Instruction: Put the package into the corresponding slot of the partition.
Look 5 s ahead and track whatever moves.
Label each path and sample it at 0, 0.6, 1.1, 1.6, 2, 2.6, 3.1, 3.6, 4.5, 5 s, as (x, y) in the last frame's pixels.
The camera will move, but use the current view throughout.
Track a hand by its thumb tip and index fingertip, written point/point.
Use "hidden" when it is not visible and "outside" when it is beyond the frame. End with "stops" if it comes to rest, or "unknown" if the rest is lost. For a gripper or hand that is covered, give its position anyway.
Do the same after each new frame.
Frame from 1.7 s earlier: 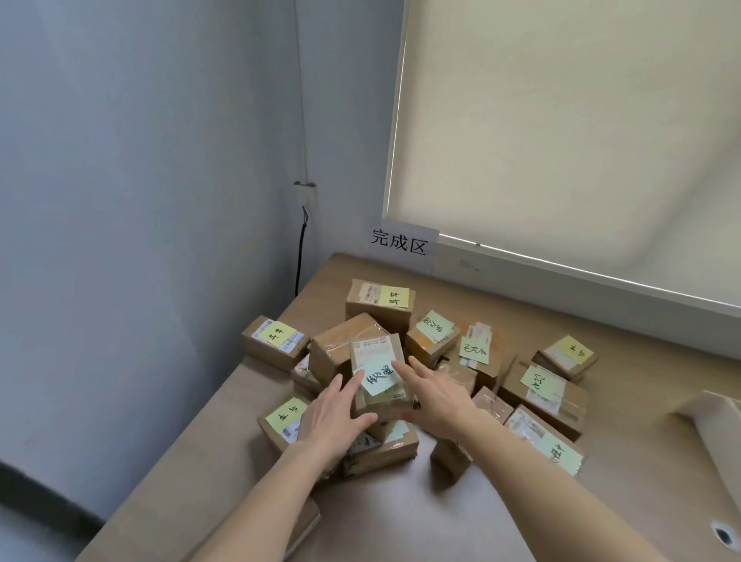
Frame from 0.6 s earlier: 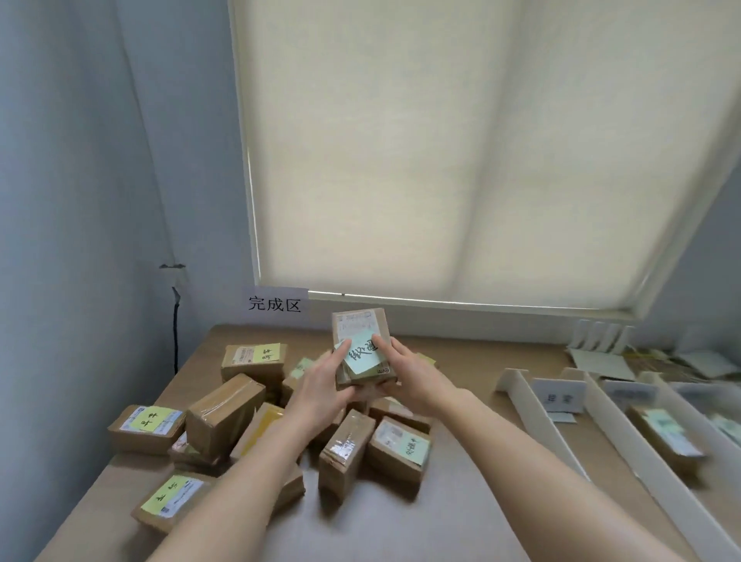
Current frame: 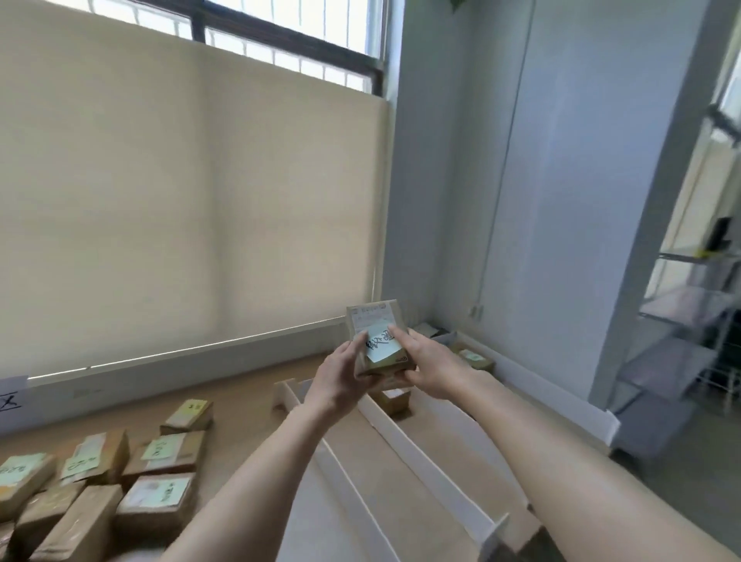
small cardboard box with green 待处理 note: (379, 337) (525, 339) (510, 313) (451, 344) (437, 376) (425, 420) (413, 417) (412, 414) stops
left hand: (385, 379)/(366, 330) (530, 372)/(518, 325) (517, 333)/(505, 303) (463, 356)/(447, 334) (450, 384)/(434, 366) (439, 428)/(421, 411) (425, 427)/(411, 408) (424, 424)/(407, 405) (382, 329)/(355, 312) (227, 416)/(152, 388)
right hand: (403, 374)/(392, 323) (546, 373)/(541, 325) (530, 333)/(522, 301) (472, 358)/(460, 330) (460, 382)/(444, 361) (444, 426)/(429, 406) (431, 423)/(419, 404) (430, 421)/(418, 401) (393, 325)/(375, 303) (288, 371)/(254, 329)

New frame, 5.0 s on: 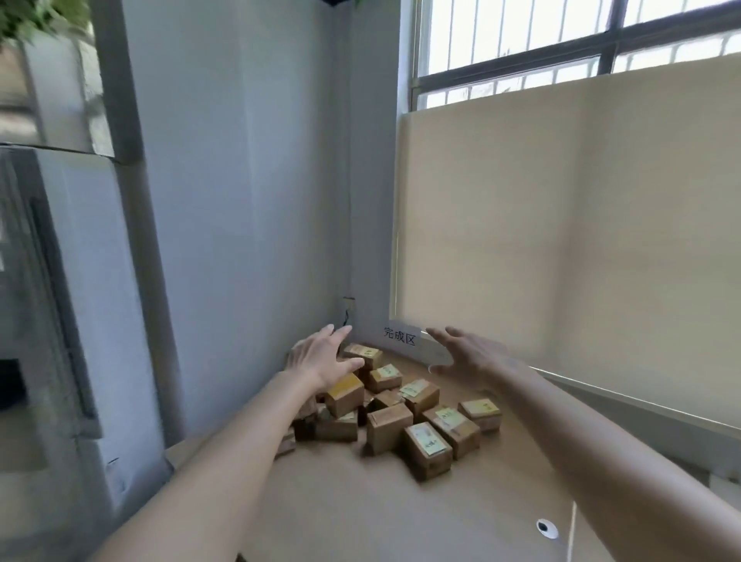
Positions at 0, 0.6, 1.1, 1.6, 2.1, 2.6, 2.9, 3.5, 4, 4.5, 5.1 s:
cardboard box with green 处理中 note: (427, 448) (427, 448) (427, 448) (427, 448) (424, 454) (420, 459) (424, 462) (448, 390) (633, 356) hidden hidden
left hand: (365, 358)/(348, 322) (300, 372)/(291, 346) (372, 396)/(368, 377) (412, 451)/(407, 430) (421, 456)/(414, 436) (420, 461)/(414, 439) (423, 463)/(418, 442) (428, 400)/(430, 372) (595, 393)/(605, 332) unknown
right hand: (429, 364)/(425, 322) (356, 376)/(355, 344) (410, 411)/(409, 389) (431, 452)/(433, 432) (430, 457)/(433, 441) (428, 464)/(426, 445) (433, 466)/(430, 447) (447, 406)/(450, 379) (641, 405)/(651, 346) unknown

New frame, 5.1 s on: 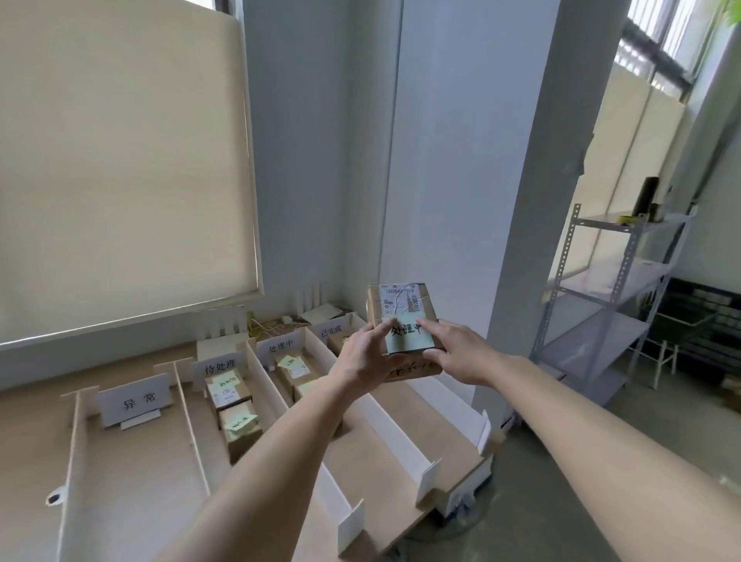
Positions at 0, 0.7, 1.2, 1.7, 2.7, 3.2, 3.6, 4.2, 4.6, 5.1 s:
cardboard box with green 处理中 note: (405, 327) (373, 332) (363, 419) (353, 438) (348, 428) (353, 426) (353, 426) hidden hidden hidden
left hand: (407, 354)/(394, 315) (378, 353)/(365, 328) (373, 441)/(355, 419) (363, 460)/(345, 438) (357, 451)/(337, 431) (327, 395)/(307, 376) (242, 327)/(214, 304) outside unknown
right hand: (423, 350)/(419, 314) (389, 349)/(382, 327) (380, 436)/(367, 417) (370, 455)/(357, 437) (364, 445)/(353, 427) (348, 390)/(336, 373) (280, 319)/(262, 296) outside unknown

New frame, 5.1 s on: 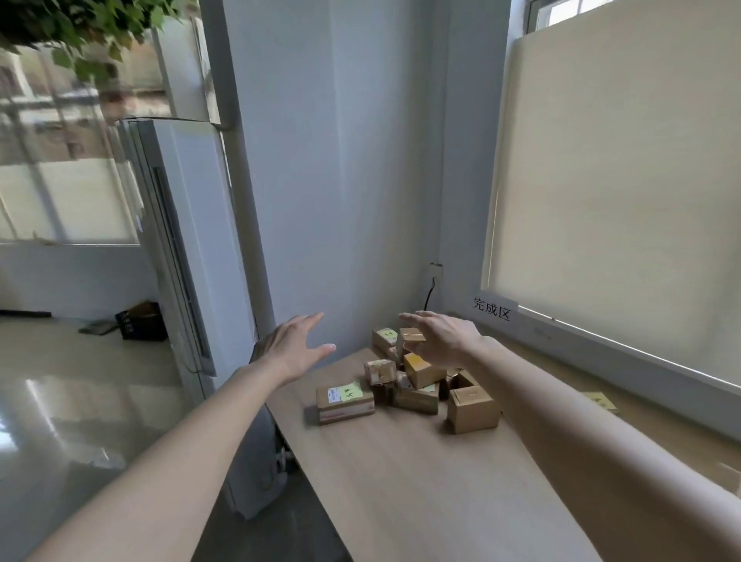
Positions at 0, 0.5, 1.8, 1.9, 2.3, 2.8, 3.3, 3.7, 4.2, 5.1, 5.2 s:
long flat cardboard box with yellow 异常 note: (345, 401) (345, 401) (343, 394) (342, 395) (338, 400) (334, 386) (381, 322) (507, 333) outside outside outside
left hand: (336, 342)/(322, 308) (340, 310)/(333, 289) (327, 395)/(334, 381) (327, 396)/(334, 382) (322, 412)/(331, 391) (317, 403)/(326, 378) (356, 351)/(369, 316) (448, 390)/(479, 320) (682, 524)/outside outside outside
right hand: (403, 340)/(398, 309) (390, 314)/(388, 293) (334, 404)/(348, 390) (331, 406)/(346, 391) (326, 422)/(344, 396) (321, 407)/(341, 382) (362, 355)/(386, 320) (467, 400)/(517, 334) outside outside outside

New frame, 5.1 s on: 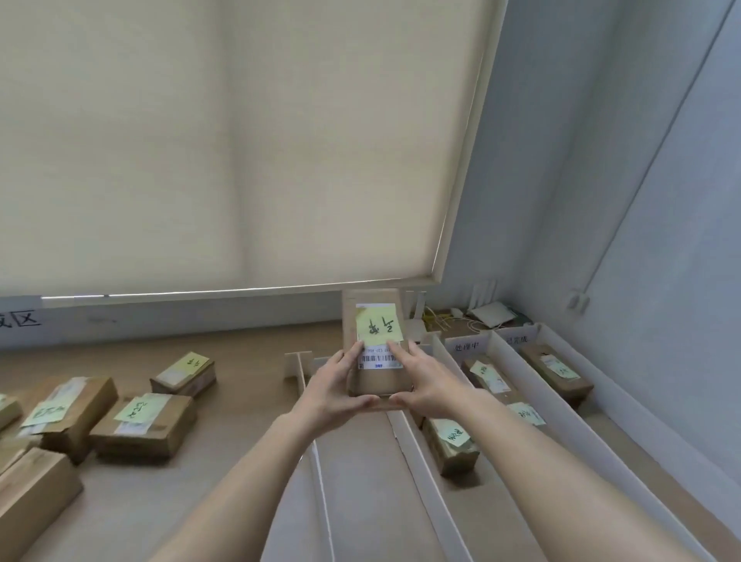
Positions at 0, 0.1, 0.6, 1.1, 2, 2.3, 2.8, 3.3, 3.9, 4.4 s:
long flat cardboard box with yellow 异常 note: (376, 343) (371, 373) (365, 442) (358, 422) (354, 408) stops
left hand: (379, 400)/(361, 340) (375, 424)/(357, 370) (376, 473)/(357, 436) (365, 451)/(350, 418) (360, 434)/(344, 406) (344, 414)/(327, 392) (149, 433)/(118, 397) outside (54, 446)/(33, 417) (136, 456)/(119, 436)
right hand: (389, 396)/(389, 335) (385, 421)/(384, 364) (378, 476)/(374, 435) (369, 451)/(366, 415) (367, 434)/(364, 405) (363, 420)/(358, 393) (205, 424)/(195, 374) outside (121, 437)/(118, 401) (174, 433)/(171, 409)

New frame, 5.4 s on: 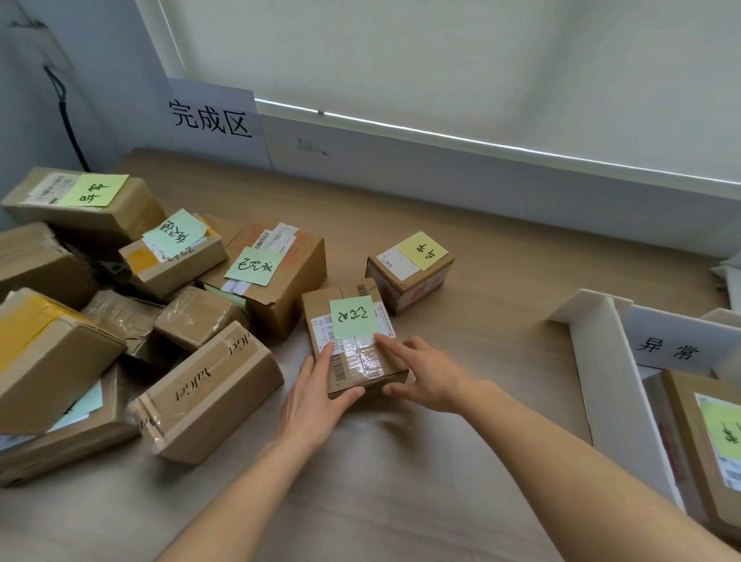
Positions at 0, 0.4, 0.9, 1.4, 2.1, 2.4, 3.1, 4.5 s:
wide taped cardboard box with green 已完成 note: (354, 336) (353, 341) (376, 308) hidden hidden hidden hidden outside
left hand: (362, 384)/(327, 337) (355, 395)/(330, 343) (378, 426)/(328, 309) unknown
right hand: (384, 388)/(379, 331) (383, 390)/(376, 337) (431, 411)/(423, 311) unknown

